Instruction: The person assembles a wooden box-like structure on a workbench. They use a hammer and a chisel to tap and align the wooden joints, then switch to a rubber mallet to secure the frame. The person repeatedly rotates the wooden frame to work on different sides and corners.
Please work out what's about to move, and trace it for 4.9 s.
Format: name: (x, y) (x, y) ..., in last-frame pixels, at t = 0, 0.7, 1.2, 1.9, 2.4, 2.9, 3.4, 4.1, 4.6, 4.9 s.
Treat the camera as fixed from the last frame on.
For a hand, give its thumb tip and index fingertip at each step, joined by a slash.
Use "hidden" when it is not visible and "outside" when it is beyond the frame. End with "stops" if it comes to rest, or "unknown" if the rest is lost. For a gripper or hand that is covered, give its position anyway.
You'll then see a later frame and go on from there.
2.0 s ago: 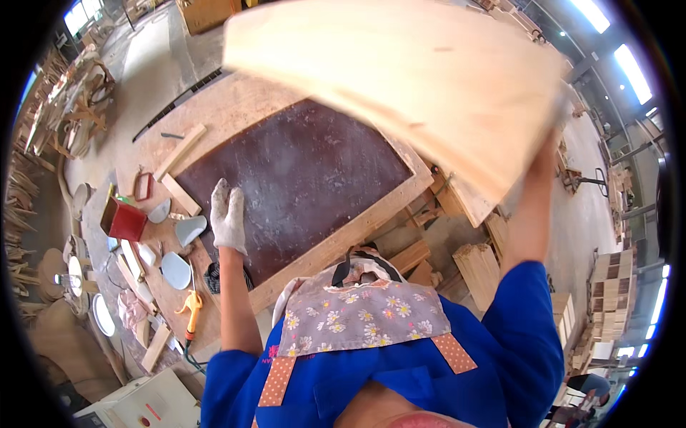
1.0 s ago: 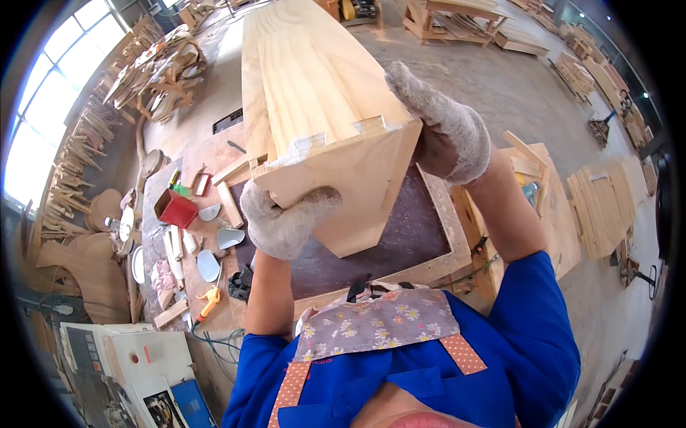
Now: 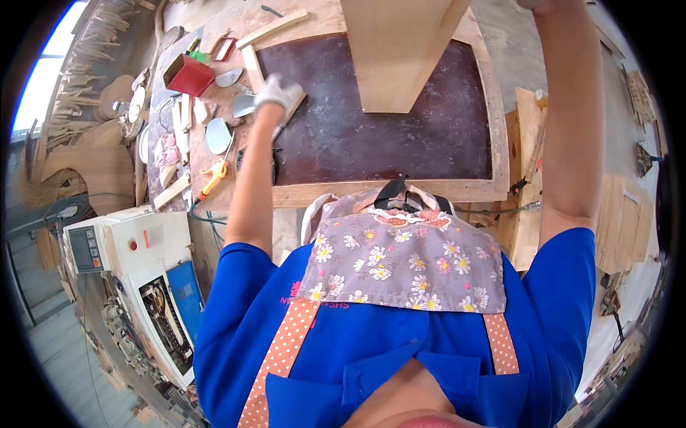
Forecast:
light wooden box frame with dovetail joints: (397, 48) outside stops
wood-handled flat steel chisel: (279, 128) (391, 166) (492, 134) (419, 42) outside outside outside outside outside outside
claw hammer with orange and black handle: (535, 165) (535, 165) (535, 165) (535, 165) (544, 171) (557, 178) hidden hidden hidden hidden
left hand: (299, 85)/(279, 75) (375, 156)/(384, 156) (441, 136)/(439, 128) (384, 115)/(386, 102) (331, 38)/(354, 53) (319, 60)/(349, 70) outside/(369, 36) unknown

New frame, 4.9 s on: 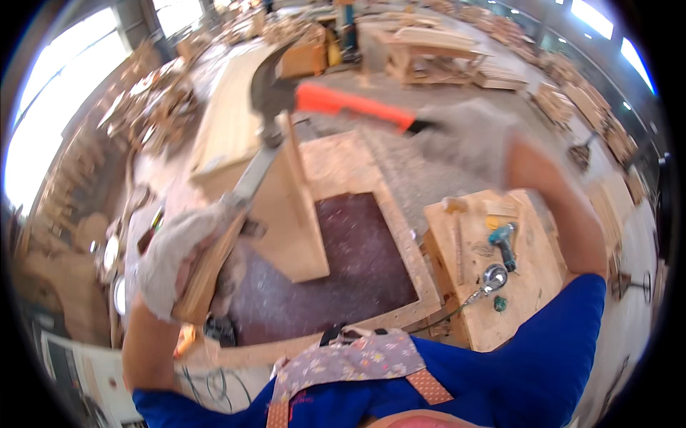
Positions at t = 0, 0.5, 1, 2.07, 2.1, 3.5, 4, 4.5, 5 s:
wood-handled flat steel chisel: (236, 203) (250, 194) (248, 196) (186, 243) (186, 241) (192, 217) (167, 214) (145, 209) (148, 223)
claw hammer with orange and black handle: (359, 107) (368, 106) (372, 108) (424, 57) (439, 49) (354, 99) (363, 77) (411, 47) (387, 58)
left hand: (207, 201)/(246, 225) (212, 194)/(248, 219) (210, 182)/(246, 207) (163, 203)/(218, 206) (163, 201)/(218, 206) (199, 194)/(237, 204) (207, 190)/(243, 215) (127, 203)/(165, 187) (130, 224)/(166, 214)
right hand: (433, 127)/(447, 135) (419, 140)/(433, 134) (425, 146)/(437, 151) (450, 76)/(448, 109) (453, 65)/(448, 98) (407, 107)/(420, 125) (411, 90)/(427, 112) (446, 74)/(462, 109) (437, 89)/(447, 117)

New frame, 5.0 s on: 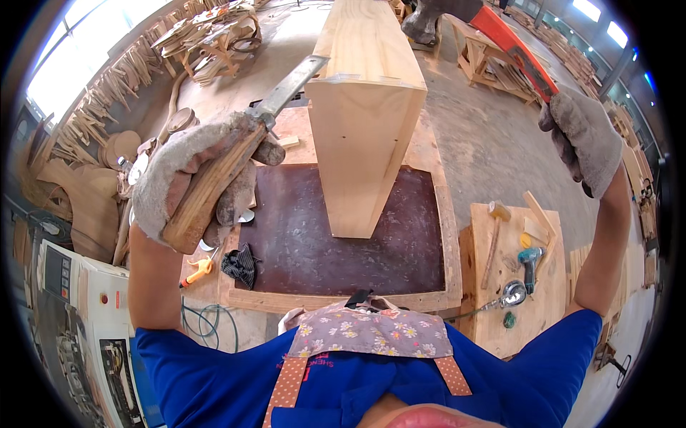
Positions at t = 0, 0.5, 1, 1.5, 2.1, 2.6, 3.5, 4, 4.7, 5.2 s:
light wooden box frame with dovetail joints: (362, 112) (362, 112) (362, 112) (362, 112) (362, 112) (362, 112) (347, 129) (407, 135) (429, 139) (365, 125)
wood-handled flat steel chisel: (257, 123) (325, 124) (333, 126) (339, 126) (219, 149) (270, 243) stops
claw hammer with orange and black handle: (520, 56) (510, 57) (495, 61) (553, 52) (493, 210) (476, 253) (498, 251) (575, 150) (564, 141) (534, 134)
left hand: (200, 129)/(245, 130) (250, 112)/(306, 141) (267, 143)/(295, 131) (261, 135)/(305, 128) (217, 159)/(235, 162) (283, 231)/(269, 226) (201, 110)/(219, 101) (218, 88)/(233, 83) (310, 55)/(327, 53) (335, 22)/(347, 23)
right hand: (555, 101)/(551, 128) (550, 93)/(549, 125) (537, 99)/(535, 111) (551, 98)/(545, 103) (495, 227)/(491, 240) (469, 267)/(466, 278) (489, 264)/(482, 274) (567, 166)/(549, 167) (544, 160)/(534, 165) (520, 164)/(504, 167)

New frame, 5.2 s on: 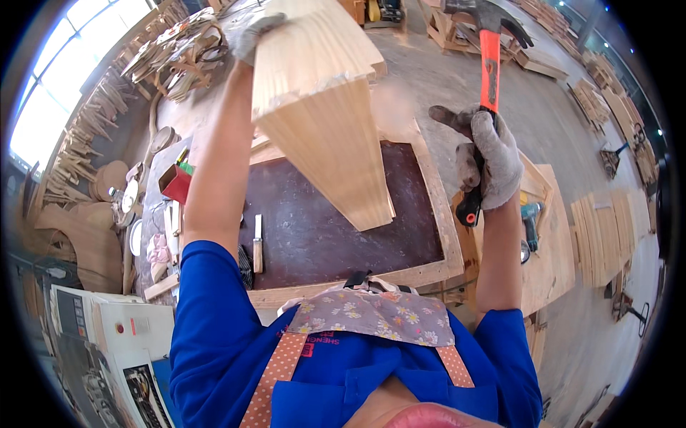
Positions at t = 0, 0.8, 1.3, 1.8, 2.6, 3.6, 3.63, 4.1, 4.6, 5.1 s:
light wooden box frame with dovetail joints: (322, 107) (380, 102) (392, 94) (387, 102) stops
wood-handled flat steel chisel: (258, 243) (258, 243) (258, 243) (252, 241) (428, 91) (425, 48) (413, 42) (359, 75) (316, 93) (276, 120)
claw hammer with orange and black handle: (490, 77) (471, 41) (517, 49) (569, 101) (574, 78) (576, 69) (586, 70) (585, 61) (511, 78) (503, 141)
left hand: (274, 15)/(287, 14) (282, 156)/(273, 151) (256, 265)/(248, 263) (250, 238)/(253, 247) (320, 135)/(343, 79) (284, 112)/(314, 54) (274, 108)/(303, 46) (269, 144)/(296, 91) (260, 160)/(286, 97) (247, 164)/(253, 106)
right hand: (479, 110)/(466, 119) (457, 68)/(447, 84) (501, 72)/(477, 87) (554, 125)/(533, 133) (587, 108)/(568, 121) (588, 102)/(581, 134) (596, 99)/(585, 133) (581, 123)/(570, 111) (539, 127)/(540, 146) (519, 182)/(508, 202)

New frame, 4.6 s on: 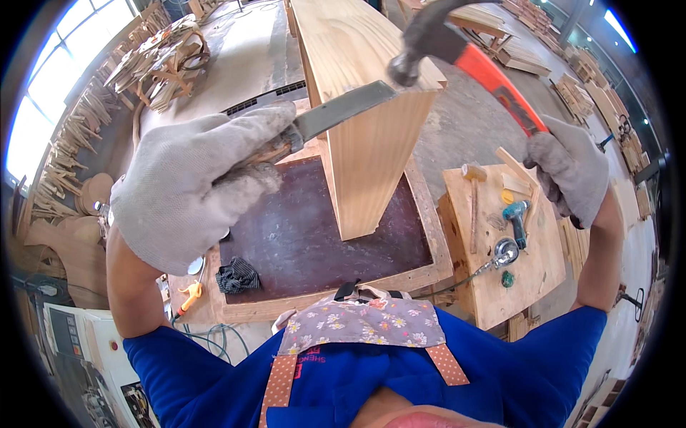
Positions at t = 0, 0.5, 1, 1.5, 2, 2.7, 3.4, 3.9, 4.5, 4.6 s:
light wooden box frame with dovetail joints: (367, 118) (367, 118) (367, 118) (367, 118) (367, 118) (362, 111) (378, 110) (331, 120) (325, 121) (332, 121)
wood-handled flat steel chisel: (292, 134) (253, 150) (212, 173) (243, 257) (251, 253) stops
claw hammer with orange and black handle: (502, 91) (493, 161) (457, 217) (489, 250) (489, 233) (481, 235) stops
left hand: (240, 187)/(264, 119) (228, 189)/(231, 128) (206, 207)/(204, 182) (249, 266)/(237, 255) (299, 126)/(257, 74) (317, 121)/(313, 82) (405, 149)/(394, 130) (428, 163)/(415, 166) (419, 159)/(418, 152) (427, 159)/(423, 149)
right hand: (529, 139)/(529, 156) (506, 190)/(496, 209) (450, 235)/(451, 244) (481, 265)/(488, 267) (478, 246)/(487, 246) (443, 178)/(447, 164) (474, 107)/(449, 84) (471, 96)/(434, 81) (468, 110)/(474, 76) (460, 140)/(475, 96)

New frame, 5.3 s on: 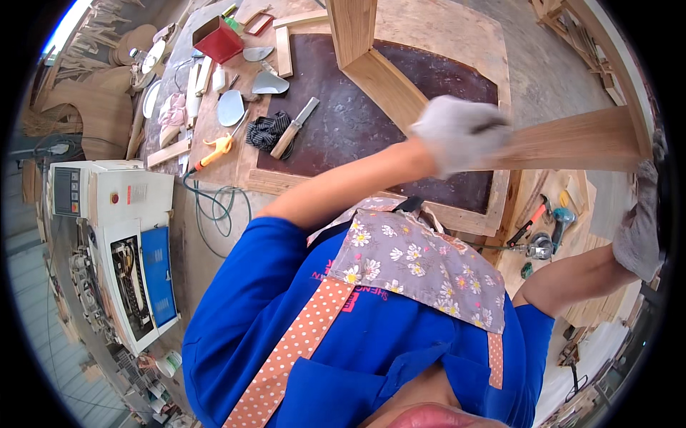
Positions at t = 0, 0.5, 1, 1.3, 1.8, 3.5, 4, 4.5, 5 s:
light wooden box frame with dovetail joints: (482, 96) (512, 42) (512, 42) (512, 42) (509, 20) (537, 30) (528, 70) (495, 56) (572, 38)
wood-handled flat steel chisel: (295, 127) (300, 119) (320, 47) hidden hidden hidden (561, 305) (505, 294) (493, 284)
left hand: (497, 133)/(497, 119) (293, 129)/(286, 126) (313, 59)/(322, 49) (566, 184)/(575, 122) outside outside unknown

